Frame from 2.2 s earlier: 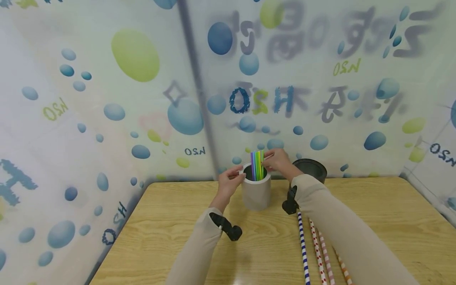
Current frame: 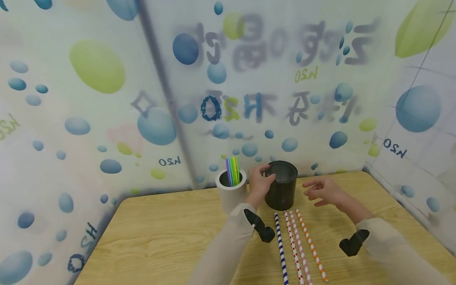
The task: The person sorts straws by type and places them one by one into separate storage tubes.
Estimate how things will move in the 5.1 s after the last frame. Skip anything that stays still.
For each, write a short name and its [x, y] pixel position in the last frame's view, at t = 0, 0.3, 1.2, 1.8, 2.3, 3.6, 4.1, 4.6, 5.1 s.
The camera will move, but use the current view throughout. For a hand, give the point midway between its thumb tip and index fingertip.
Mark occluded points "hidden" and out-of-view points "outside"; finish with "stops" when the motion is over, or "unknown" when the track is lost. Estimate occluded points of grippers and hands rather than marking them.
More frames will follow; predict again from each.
orange and white striped straw: [311, 244] [311, 244] [311, 244] [308, 243] [310, 242] [302, 177] [293, 150] [284, 149] [281, 168]
right hand: [300, 191] [297, 201] [295, 215] [294, 217] [297, 217] [297, 150] [292, 124] [280, 126] [276, 148]

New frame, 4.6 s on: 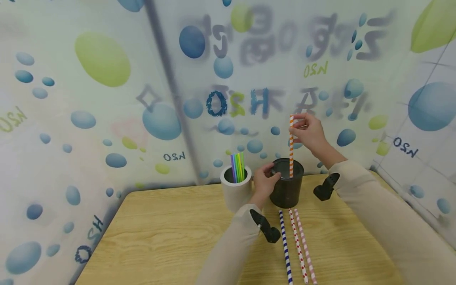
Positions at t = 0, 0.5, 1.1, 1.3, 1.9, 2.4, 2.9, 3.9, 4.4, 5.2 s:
orange and white striped straw: [291, 147] [287, 166] [283, 169] stops
right hand: [287, 123] [282, 146] [278, 159] [277, 159] [278, 159] [283, 160] [293, 174] [296, 212] [294, 216] [295, 217]

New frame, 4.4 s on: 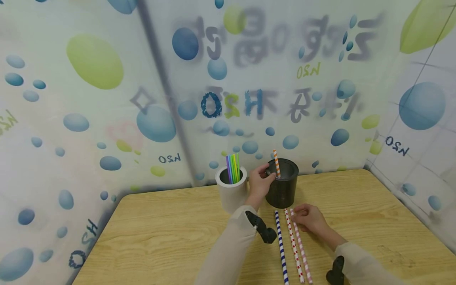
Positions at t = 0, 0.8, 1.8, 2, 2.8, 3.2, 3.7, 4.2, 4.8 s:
pink and white striped straw: [301, 245] [304, 245] [310, 225] [310, 213] [300, 169] [295, 149] [288, 146] [287, 165] [284, 168]
right hand: [289, 216] [290, 217] [296, 193] [298, 181] [292, 140] [290, 120] [284, 120] [280, 141] [279, 154]

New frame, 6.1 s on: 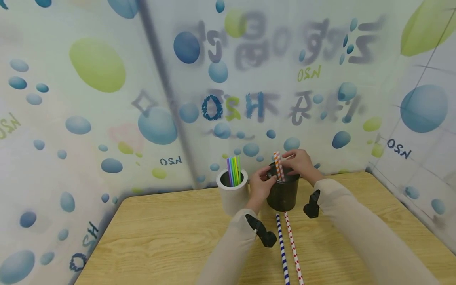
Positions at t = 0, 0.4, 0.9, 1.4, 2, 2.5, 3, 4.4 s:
white straw with red hearts: [294, 249] [294, 249] [294, 249] [294, 249] [294, 249] [294, 248] [297, 248] [302, 242]
right hand: [278, 160] [281, 165] [289, 180] [288, 195] [286, 214] [282, 219] [283, 220] [290, 211]

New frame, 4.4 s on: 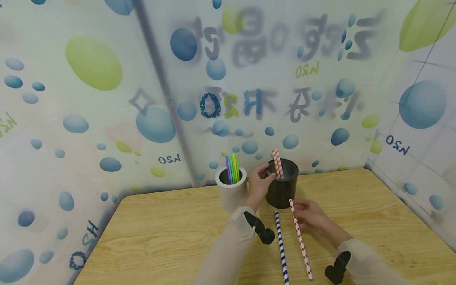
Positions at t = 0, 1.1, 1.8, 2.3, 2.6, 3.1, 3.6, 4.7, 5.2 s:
white straw with red hearts: [301, 239] [300, 189] [296, 153] [290, 141] [288, 156] [286, 166] stops
right hand: [289, 208] [295, 161] [291, 126] [287, 117] [284, 133] [281, 152] [281, 156] [280, 156] [284, 165]

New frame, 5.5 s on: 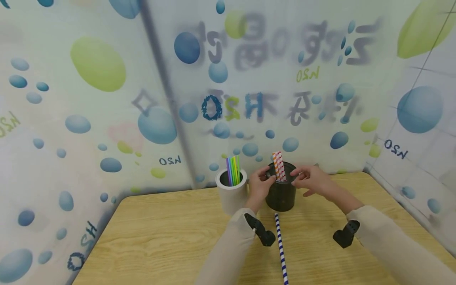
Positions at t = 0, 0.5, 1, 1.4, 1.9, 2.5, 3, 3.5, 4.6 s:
blue and white striped straw: [281, 250] [281, 250] [281, 250] [281, 250] [282, 249] [283, 249] [288, 249] [292, 248] [294, 232]
right hand: [288, 180] [287, 206] [277, 219] [273, 220] [273, 220] [274, 221] [277, 220] [280, 218] [289, 200]

